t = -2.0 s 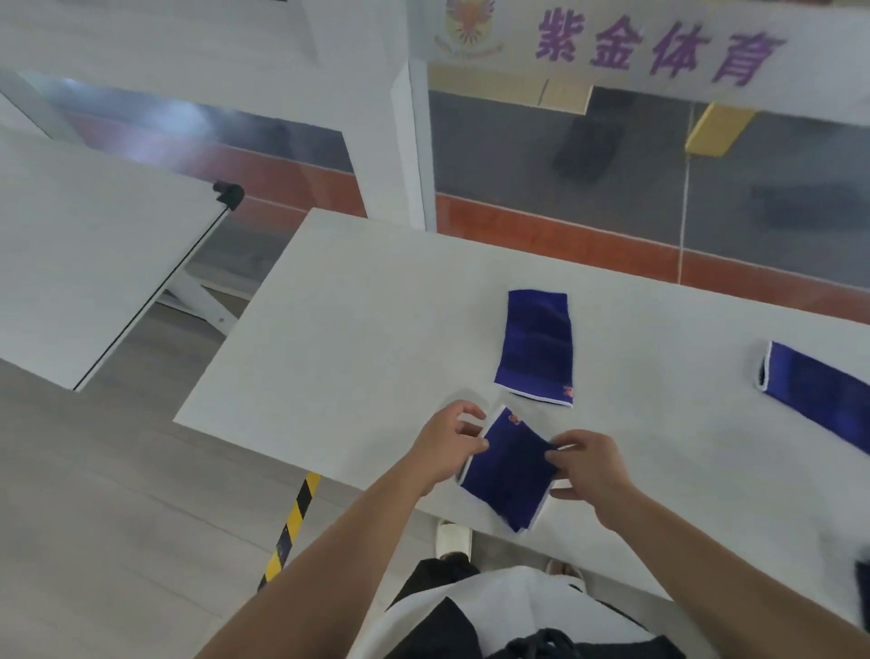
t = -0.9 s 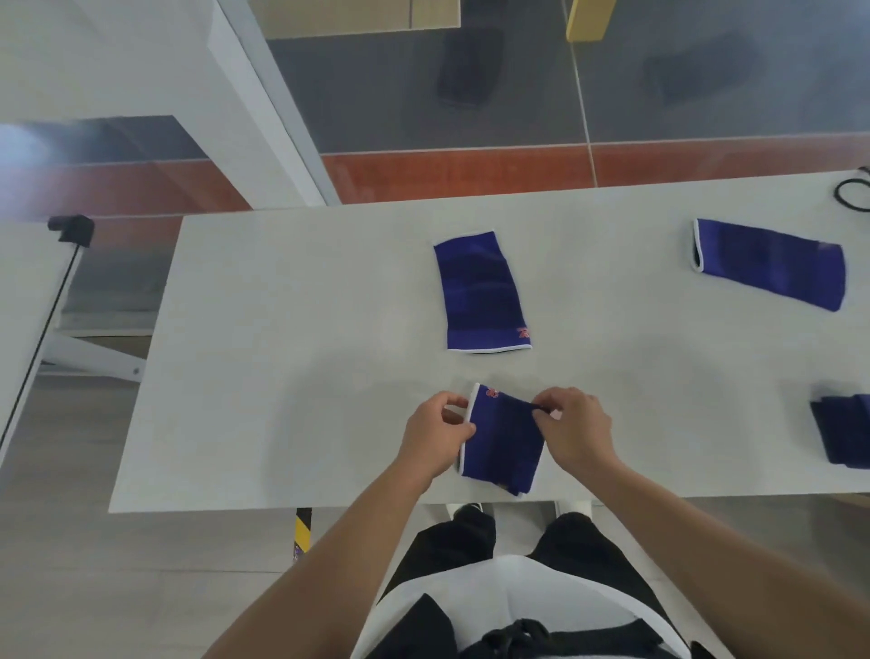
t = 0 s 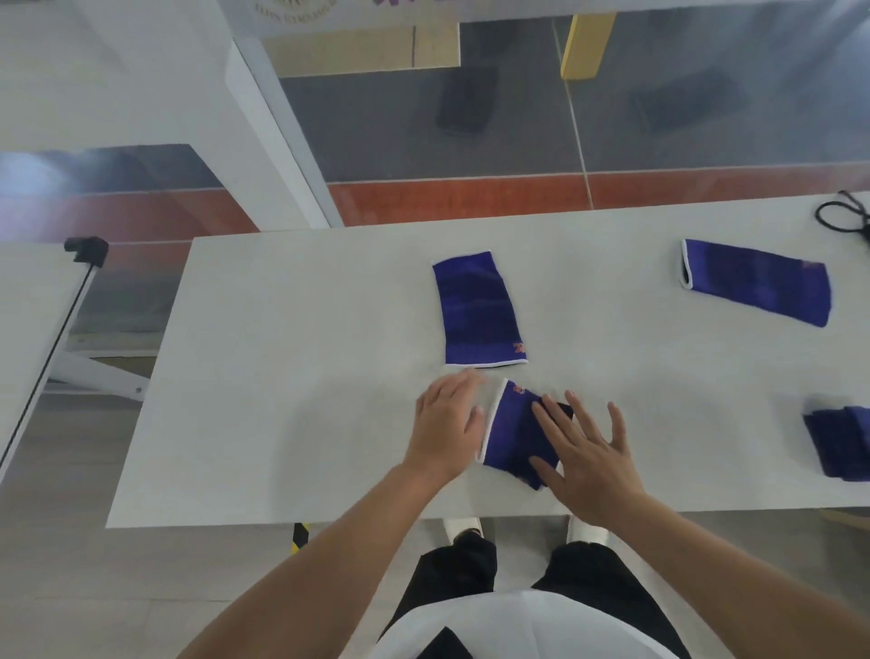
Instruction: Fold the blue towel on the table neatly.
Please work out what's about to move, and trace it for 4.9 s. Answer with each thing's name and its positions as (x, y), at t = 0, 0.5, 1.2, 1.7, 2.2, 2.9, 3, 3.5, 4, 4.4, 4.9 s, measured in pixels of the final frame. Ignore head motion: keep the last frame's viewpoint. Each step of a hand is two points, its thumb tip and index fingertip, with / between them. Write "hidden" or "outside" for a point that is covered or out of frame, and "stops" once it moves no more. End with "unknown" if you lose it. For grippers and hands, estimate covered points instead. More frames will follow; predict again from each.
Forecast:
blue towel with white trim: (478, 310) (477, 359) (492, 418) (575, 440) (754, 402) (707, 483) (704, 472) (638, 475) (599, 420) (610, 416) (609, 415)
left hand: (480, 408)/(481, 373) (506, 416)/(460, 401) (474, 405)/(487, 387) (488, 458)/(467, 438) (713, 348)/(713, 335) (657, 476)/(630, 437) (653, 479)/(627, 429) (586, 478)/(599, 439) (558, 420)/(572, 379) (588, 410)/(584, 365) (583, 422)/(571, 373)
right hand: (535, 460)/(541, 413) (608, 423)/(599, 383) (553, 418)/(520, 353) (612, 386)/(589, 389) (716, 348)/(712, 359) (705, 448)/(696, 453) (702, 436)/(692, 449) (659, 473)/(656, 466) (622, 423)/(632, 423) (604, 420)/(611, 372) (602, 428)/(605, 376)

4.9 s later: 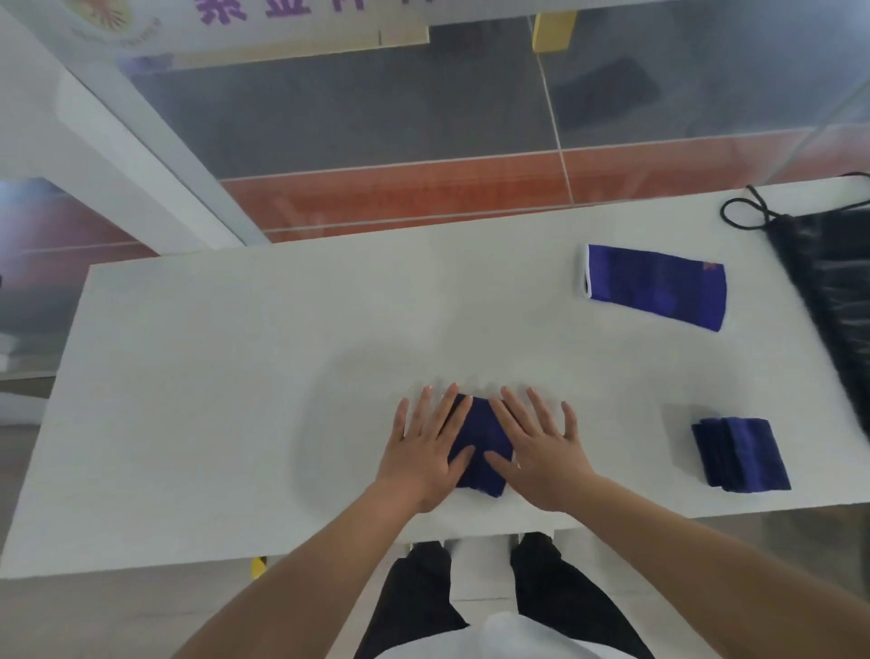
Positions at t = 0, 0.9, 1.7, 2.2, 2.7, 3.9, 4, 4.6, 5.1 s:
blue towel with white trim: (481, 443) (499, 471) (499, 471) (499, 471) (499, 471) hidden hidden hidden hidden
blue towel with white trim: (657, 285) (585, 317) (559, 372) (570, 429) (519, 530) (470, 452) (470, 443) (473, 439) (477, 442)
left hand: (471, 445)/(463, 394) (428, 479)/(408, 436) (549, 410)/(558, 371) (514, 409)/(552, 375) (468, 521)/(458, 500) (431, 430)/(431, 420) (434, 419)/(428, 410) (447, 391)/(447, 384) (462, 454)/(458, 405)
right hand: (488, 451)/(496, 395) (542, 352)/(534, 323) (603, 364)/(571, 336) (624, 417)/(575, 366) (529, 488)/(526, 491) (500, 449)/(502, 456) (498, 442)/(507, 442) (490, 448)/(503, 406) (485, 459)/(502, 405)

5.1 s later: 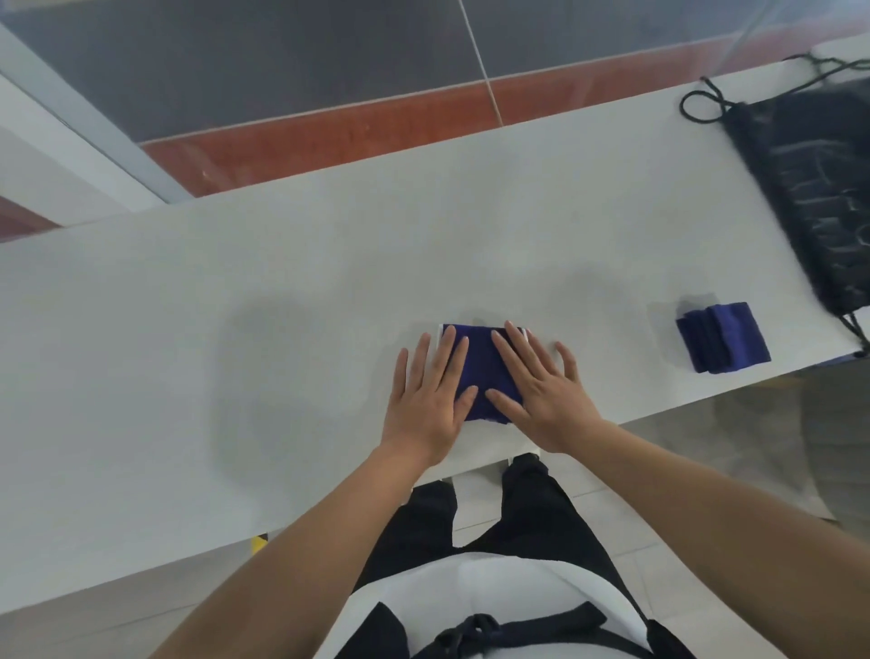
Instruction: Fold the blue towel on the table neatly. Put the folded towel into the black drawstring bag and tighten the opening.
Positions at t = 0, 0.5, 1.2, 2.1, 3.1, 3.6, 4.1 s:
blue towel with white trim: (483, 372) (484, 370) (568, 367) (613, 372) (643, 377) (792, 404) outside
stack of small dark blue cloths: (723, 337) (723, 337) (703, 337) (653, 386) (648, 398) (782, 427) outside
left hand: (468, 387)/(455, 340) (467, 366)/(428, 320) (551, 364)/(530, 337) (586, 374)/(573, 337) (659, 385)/(623, 350) (783, 401)/(756, 373) (776, 219)/(822, 181)
right hand: (493, 388)/(501, 332) (542, 358)/(548, 299) (714, 346)/(715, 336) (664, 395)/(658, 379) (653, 404)/(661, 410) (798, 437)/(819, 415) outside

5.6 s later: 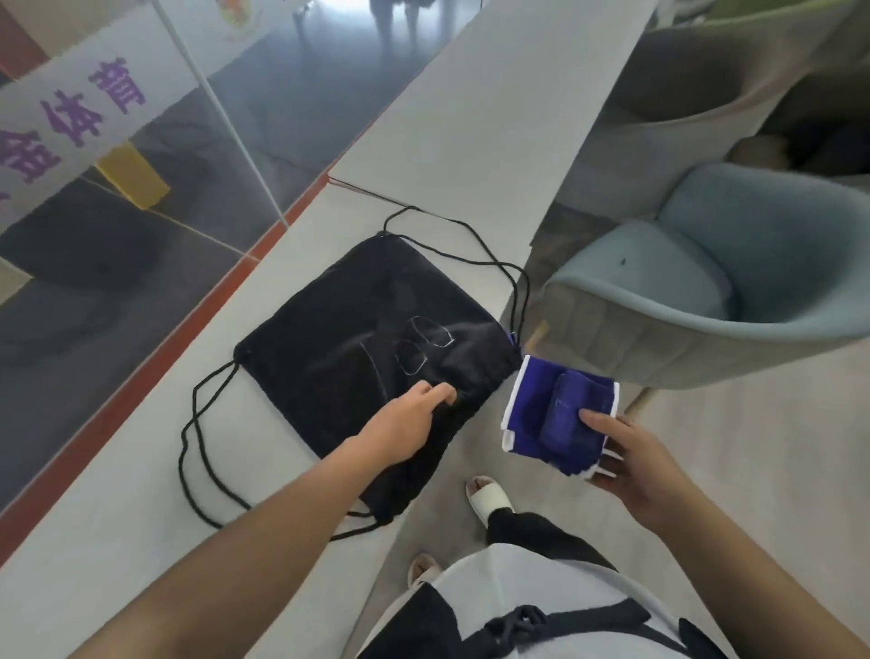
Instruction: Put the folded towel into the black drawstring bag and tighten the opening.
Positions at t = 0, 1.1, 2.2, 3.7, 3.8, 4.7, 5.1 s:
black drawstring bag: (377, 364) (390, 325) (398, 332) (251, 426) (247, 426) (213, 400) (240, 442)
left hand: (424, 414)/(451, 406) (397, 353)/(425, 290) (347, 450)/(351, 428) (61, 576)/(12, 513) (59, 586)/(28, 539) outside (175, 500)/(121, 479)
right hand: (580, 419)/(574, 409) (409, 326)/(424, 346) (509, 285)/(504, 279) (330, 282)/(310, 273) (319, 271)/(338, 281) (345, 185)/(348, 197) (296, 426)/(271, 381)

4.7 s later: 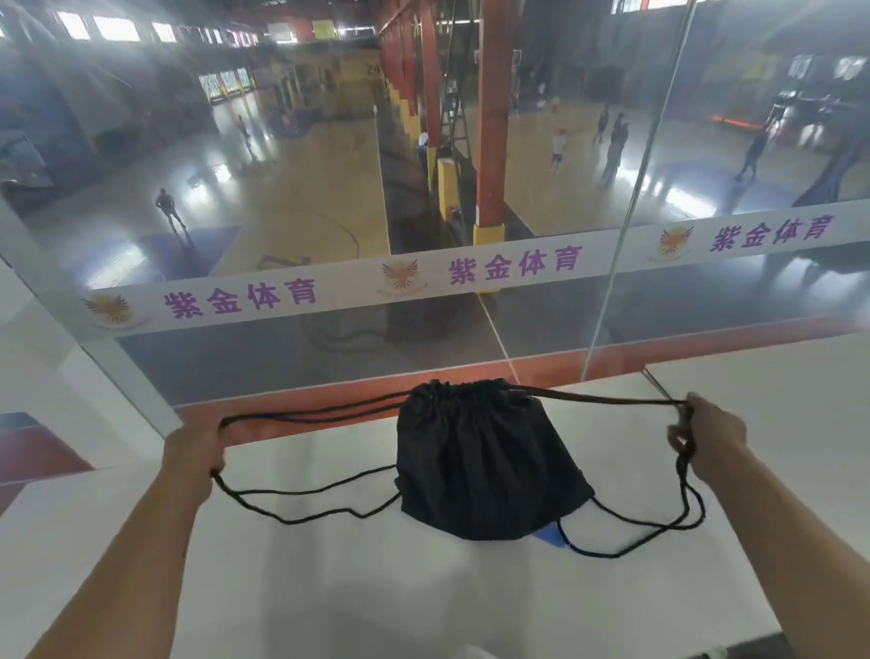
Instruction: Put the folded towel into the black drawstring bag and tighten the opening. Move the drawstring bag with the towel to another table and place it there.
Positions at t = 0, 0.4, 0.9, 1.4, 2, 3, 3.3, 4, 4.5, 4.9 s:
black drawstring bag: (484, 462) (476, 502) (466, 502) (468, 451) (453, 550) outside hidden hidden hidden hidden
left hand: (227, 417)/(231, 427) (419, 497)/(409, 457) (405, 482)/(409, 491) (395, 364)/(377, 408) (397, 484)/(401, 453) (550, 535)/(573, 540) outside unknown
right hand: (681, 399)/(677, 409) (515, 531)/(519, 483) (513, 489)/(528, 505) (553, 363)/(570, 412) (535, 514)/(534, 475) outside unknown

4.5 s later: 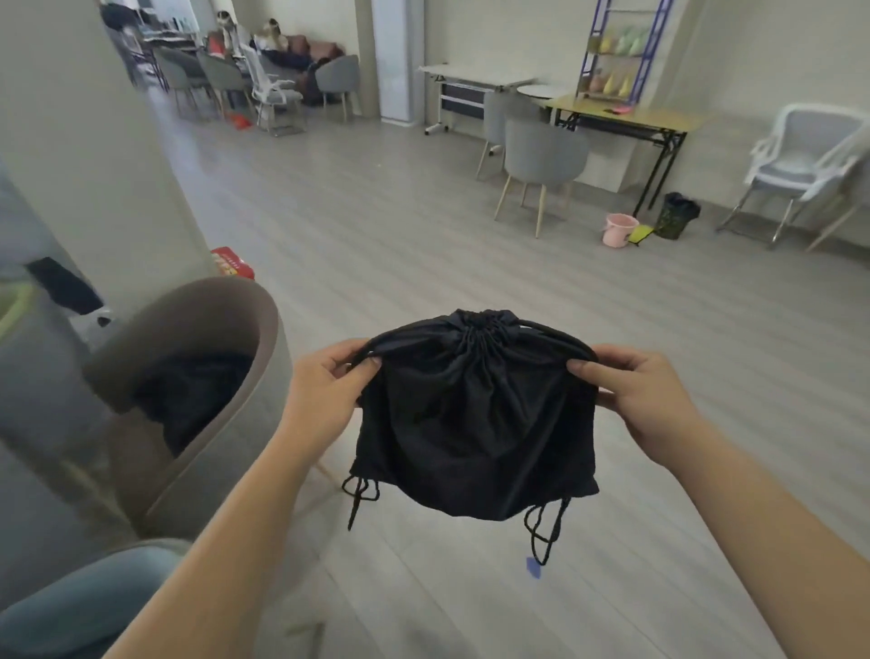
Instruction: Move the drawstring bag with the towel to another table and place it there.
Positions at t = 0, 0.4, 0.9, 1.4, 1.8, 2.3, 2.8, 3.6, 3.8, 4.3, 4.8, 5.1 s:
black drawstring bag: (477, 414) (475, 280) (413, 191) (404, 132) (406, 104) (394, 88) (401, 77) (394, 60) (398, 61) (409, 53) (424, 40) (439, 30)
left hand: (374, 360)/(390, 346) (409, 246)/(421, 234) (367, 172)/(374, 163) (373, 116)/(379, 106) (377, 97)/(383, 91) (374, 80)/(377, 76) (383, 71)/(387, 68) (381, 56)/(383, 52) (388, 56)/(389, 53) (399, 49)/(400, 46) (418, 32)/(419, 30) (432, 20)/(433, 18)
right hand: (572, 368)/(564, 361) (536, 250)/(530, 245) (451, 169)/(445, 166) (436, 119)/(431, 116) (430, 94)/(425, 89) (414, 77)/(411, 72) (417, 70)/(415, 67) (408, 57)/(408, 55) (412, 57)/(412, 56) (421, 51)/(419, 47) (436, 33)/(435, 31) (450, 22)/(448, 20)

